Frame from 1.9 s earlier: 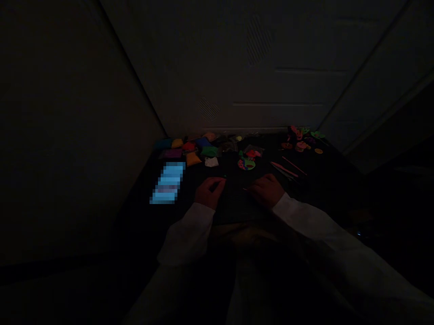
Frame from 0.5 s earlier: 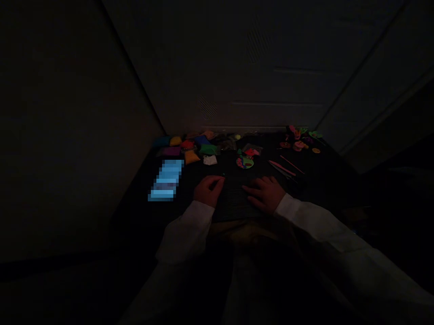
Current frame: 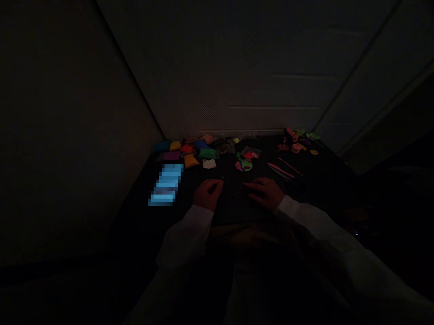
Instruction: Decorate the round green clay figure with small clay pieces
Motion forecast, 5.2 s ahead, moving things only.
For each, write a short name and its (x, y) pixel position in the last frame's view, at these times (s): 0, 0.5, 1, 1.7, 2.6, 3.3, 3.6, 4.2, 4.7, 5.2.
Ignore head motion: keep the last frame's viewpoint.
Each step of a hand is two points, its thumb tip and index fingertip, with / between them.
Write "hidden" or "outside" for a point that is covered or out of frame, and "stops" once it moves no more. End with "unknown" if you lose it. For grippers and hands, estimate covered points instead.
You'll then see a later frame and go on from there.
tiny pink clay strip: (243, 184) (241, 184) (242, 186) (243, 187) (249, 194) (254, 202) (255, 203) (257, 205) stops
left hand: (222, 183)/(223, 182) (238, 188)/(239, 186) (241, 188)/(242, 186) (240, 187)/(241, 187) (244, 199)/(246, 194) (250, 208)/(252, 203) (248, 208)/(251, 203) (250, 210)/(253, 205) stops
right hand: (251, 195)/(245, 185) (248, 189)/(243, 184) (248, 191)/(241, 184) (248, 190)/(244, 182) (256, 199)/(251, 189) (258, 206)/(256, 203) (261, 209)/(256, 199) (265, 213)/(258, 202) (266, 214)/(259, 203) (265, 215)/(259, 206)

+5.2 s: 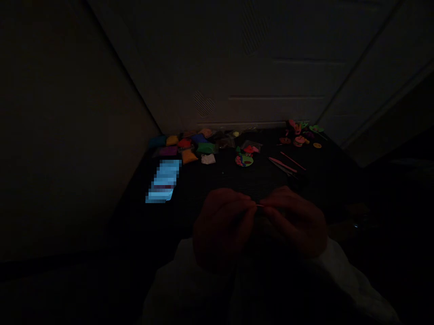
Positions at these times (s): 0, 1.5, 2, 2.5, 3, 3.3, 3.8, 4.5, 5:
tiny pink clay strip: (259, 206) (266, 213) (268, 214) (271, 217) (272, 221) (273, 223) (272, 225) (268, 226) (267, 229)
left hand: (250, 213)/(254, 207) (252, 223)/(260, 215) (254, 226)/(263, 218) (259, 228)/(268, 220) (257, 236)/(271, 222) (258, 240)/(275, 223) (264, 238)/(279, 222) (258, 227)/(268, 228) (261, 231)/(269, 229)
right hand: (266, 214)/(261, 205) (275, 224)/(266, 209) (273, 222)/(268, 213) (272, 225)/(271, 217) (271, 228)/(274, 221) (270, 230)/(275, 215) (267, 229)/(271, 208) (267, 232)/(273, 207) (267, 237)/(269, 213)

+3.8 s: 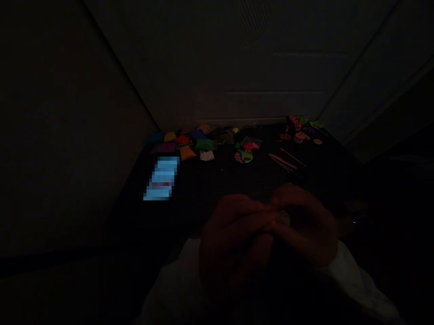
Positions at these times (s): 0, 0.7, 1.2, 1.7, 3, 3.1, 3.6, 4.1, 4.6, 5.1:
tiny pink clay strip: (274, 223) (270, 224) (269, 227) (266, 221) (251, 182) hidden hidden hidden hidden hidden
left hand: (267, 236)/(282, 220) (260, 225)/(271, 226) (262, 229)/(271, 227) (261, 223)/(267, 221) (250, 184)/(253, 186) (249, 179)/(251, 182) (231, 161)/(229, 156) (236, 162)/(234, 151) (233, 160)/(236, 153) (233, 160)/(236, 153)
right hand: (269, 227)/(273, 206) (269, 230)/(275, 205) (268, 235)/(272, 211) (272, 228)/(267, 215) (256, 188)/(253, 180) (255, 182)/(251, 175) (251, 161)/(249, 159) (246, 159)/(243, 160) stops

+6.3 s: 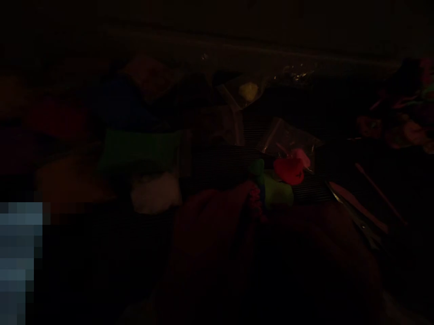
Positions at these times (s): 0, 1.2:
left hand: (245, 225)/(251, 188) (245, 209)/(240, 165)
right hand: (295, 242)/(276, 227) (364, 252)/(341, 209)

